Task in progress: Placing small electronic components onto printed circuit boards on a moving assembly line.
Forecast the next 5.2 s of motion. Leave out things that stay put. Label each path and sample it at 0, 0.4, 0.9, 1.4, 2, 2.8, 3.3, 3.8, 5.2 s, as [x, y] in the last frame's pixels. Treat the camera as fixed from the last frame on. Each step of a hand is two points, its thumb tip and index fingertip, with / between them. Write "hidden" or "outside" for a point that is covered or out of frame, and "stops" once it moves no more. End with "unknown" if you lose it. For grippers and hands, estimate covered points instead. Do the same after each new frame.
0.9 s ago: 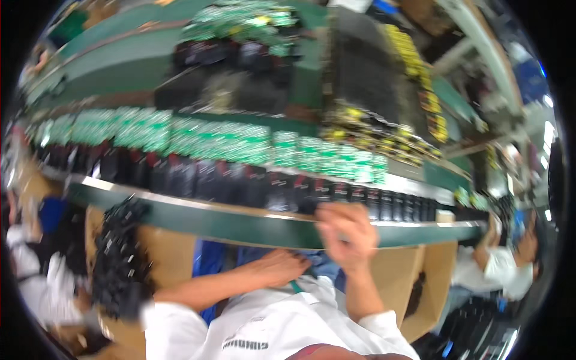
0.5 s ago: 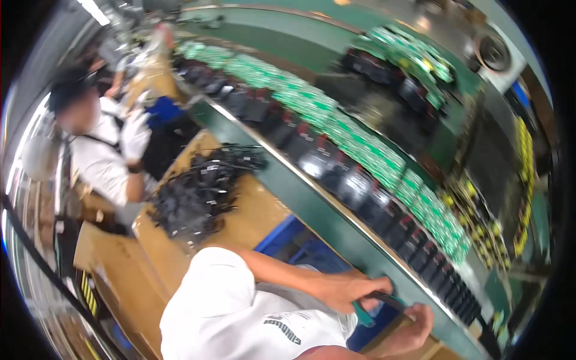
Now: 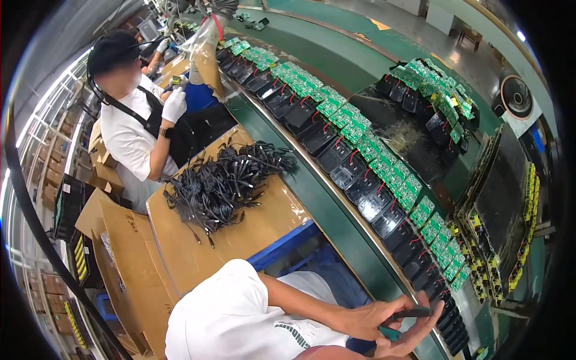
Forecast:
green-handled cutters: [399, 323] [409, 335] [420, 356] outside hidden hidden hidden hidden outside
group of circuit boards with yellow transformers: [519, 268] [519, 268] [519, 268] [519, 268] [519, 268] [519, 268] [519, 268] [519, 268] [519, 252]
row of empty black casings: [453, 331] [453, 331] [453, 331] [453, 331] [453, 331] [453, 331] [449, 323] [450, 313] [483, 325]
black casings with green circuit boards: outside outside outside outside outside outside [466, 349] [461, 341] [453, 316]
left hand: [390, 331]/[407, 313] [394, 342]/[413, 326] [421, 292]/[425, 306] [390, 328]/[400, 336] [439, 299]/[458, 302] [430, 302]/[456, 292] [432, 298]/[456, 289] [416, 278]/[446, 270] [507, 286]/[514, 264]
right hand: [406, 331]/[424, 304] [423, 348]/[445, 319] outside/[447, 351] outside outside outside outside outside outside

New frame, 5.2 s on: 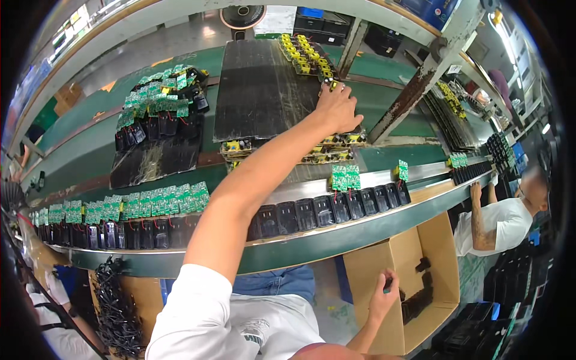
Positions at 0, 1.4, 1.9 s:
green-handled cutters: [388, 285] [372, 285] [363, 281]
circuit board with yellow transformer: [331, 87] [272, 101] [252, 103]
group of circuit boards with yellow transformers: [337, 94] [309, 104] [299, 110]
left hand: [362, 120]/[347, 103] [311, 113]/[315, 94] [257, 121]/[260, 101]
right hand: [383, 276]/[387, 270] [366, 279]/[375, 269] [366, 274]/[370, 262]

